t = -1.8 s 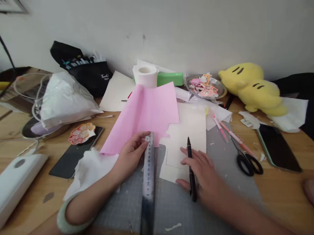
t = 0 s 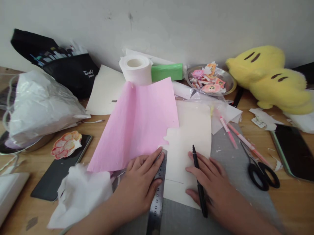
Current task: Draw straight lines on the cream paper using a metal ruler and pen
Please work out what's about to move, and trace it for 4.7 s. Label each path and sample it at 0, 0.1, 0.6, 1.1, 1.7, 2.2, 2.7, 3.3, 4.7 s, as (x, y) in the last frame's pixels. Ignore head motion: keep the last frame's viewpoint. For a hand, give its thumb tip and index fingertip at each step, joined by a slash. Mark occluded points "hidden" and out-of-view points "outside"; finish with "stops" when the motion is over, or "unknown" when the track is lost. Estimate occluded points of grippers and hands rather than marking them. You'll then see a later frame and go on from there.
metal ruler: (158, 193) (158, 193) (158, 195) (158, 194) (158, 193) (157, 197) (157, 197) (157, 196) (174, 205)
black pen: (199, 181) (199, 181) (199, 180) (199, 180) (199, 181) (199, 180) (199, 181) (199, 180) (198, 206)
left hand: (156, 176)/(165, 154) (156, 176)/(165, 154) (157, 176)/(165, 154) (156, 175)/(164, 153) (157, 175)/(164, 157) (157, 179)/(165, 157) (156, 180)/(165, 157) (155, 180)/(164, 156) (156, 184)/(146, 152)
right hand: (187, 187)/(186, 173) (187, 186)/(185, 173) (189, 185)/(186, 173) (187, 186)/(185, 173) (188, 186)/(185, 173) (188, 186)/(186, 173) (187, 185)/(185, 173) (187, 186)/(185, 173) (186, 219)/(182, 200)

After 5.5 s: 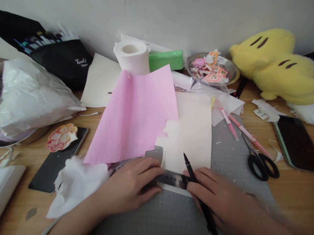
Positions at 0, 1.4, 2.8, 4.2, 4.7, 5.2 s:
metal ruler: (179, 181) (185, 182) (184, 182) (184, 182) (184, 186) (184, 192)
black pen: (199, 194) (209, 189) (208, 188) (208, 189) (209, 192) (208, 194)
left hand: (156, 183)/(165, 175) (154, 178)/(159, 175) (154, 178)/(160, 177) (154, 178)/(159, 179) (156, 184)/(160, 183) (154, 194)/(157, 197)
right hand: (200, 189)/(185, 191) (203, 192)/(197, 188) (203, 191)/(194, 186) (203, 190)/(194, 187) (207, 191)/(197, 192) (207, 188)/(197, 190)

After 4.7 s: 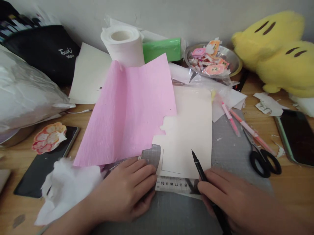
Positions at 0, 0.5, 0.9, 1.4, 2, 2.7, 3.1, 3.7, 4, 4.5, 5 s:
metal ruler: (184, 186) (184, 193) (183, 193) (188, 195) (184, 182) stops
black pen: (210, 192) (209, 195) (221, 190) (210, 195) (204, 188) stops
left hand: (153, 186)/(158, 184) (152, 197)/(155, 199) (143, 214)/(147, 212) (151, 201)/(161, 200) (159, 182)/(163, 177) (154, 181)/(164, 177) stops
right hand: (208, 191)/(197, 192) (208, 188)/(197, 191) (213, 184)/(205, 184) (204, 194)/(200, 197) (195, 188)/(191, 189) (195, 187)/(190, 186) stops

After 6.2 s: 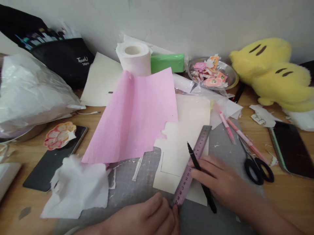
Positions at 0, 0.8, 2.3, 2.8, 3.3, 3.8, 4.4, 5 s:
metal ruler: (191, 166) (189, 144) (189, 146) stops
black pen: (202, 178) (196, 151) (201, 153) (202, 153) (202, 152) (202, 152) (201, 152) (219, 178)
left hand: (171, 218)/(179, 215) (185, 211)/(187, 191) (180, 206)/(187, 194) (181, 206)/(187, 192) (182, 223)/(186, 198) (181, 218)/(186, 196) (179, 209)/(187, 192) (182, 217)/(187, 199)
right hand: (202, 178)/(190, 176) (198, 151)/(185, 147) (188, 166)/(191, 150) (188, 166)/(191, 150) (187, 167)/(190, 150) (188, 166)/(190, 150) (188, 163)/(191, 148) (200, 185)/(190, 178)

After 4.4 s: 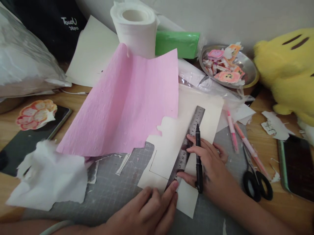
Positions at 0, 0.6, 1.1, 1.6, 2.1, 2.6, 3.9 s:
black pen: (199, 158) (217, 200) (215, 194) (215, 192) (220, 181) (212, 185) (223, 179)
left hand: (162, 217)/(175, 199) (165, 226)/(174, 206) (165, 223)/(174, 203) (165, 223)/(174, 204) (164, 225)/(174, 201) (165, 229)/(172, 205) (165, 211)/(175, 199)
right hand: (182, 168)/(187, 152) (191, 200)/(182, 193) (188, 191)/(183, 187) (187, 189)/(182, 186) (192, 182)/(187, 178) (186, 185)/(181, 184) (193, 171)/(187, 167)

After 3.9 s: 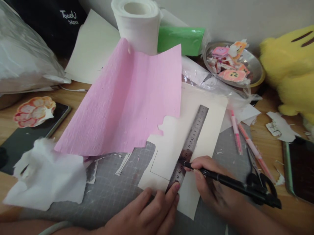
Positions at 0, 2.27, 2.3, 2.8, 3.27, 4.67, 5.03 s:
metal ruler: (188, 148) (175, 212) (183, 201) (178, 177) (172, 175) (176, 182) (177, 182)
black pen: (228, 182) (228, 208) (229, 213) (217, 206) (211, 197) (211, 210) (211, 208)
cream paper with cut edge: (183, 140) (183, 140) (183, 140) (183, 141) hidden (189, 153) (189, 153)
left hand: (166, 213)/(176, 201) outside/(151, 230) (126, 214)/(150, 200) outside/(172, 221) unknown
right hand: (196, 172)/(190, 168) (221, 205)/(221, 200) (217, 204)/(220, 199) (205, 195)/(208, 199) (199, 186)/(202, 192) (210, 203)/(201, 210) (202, 199)/(197, 203)

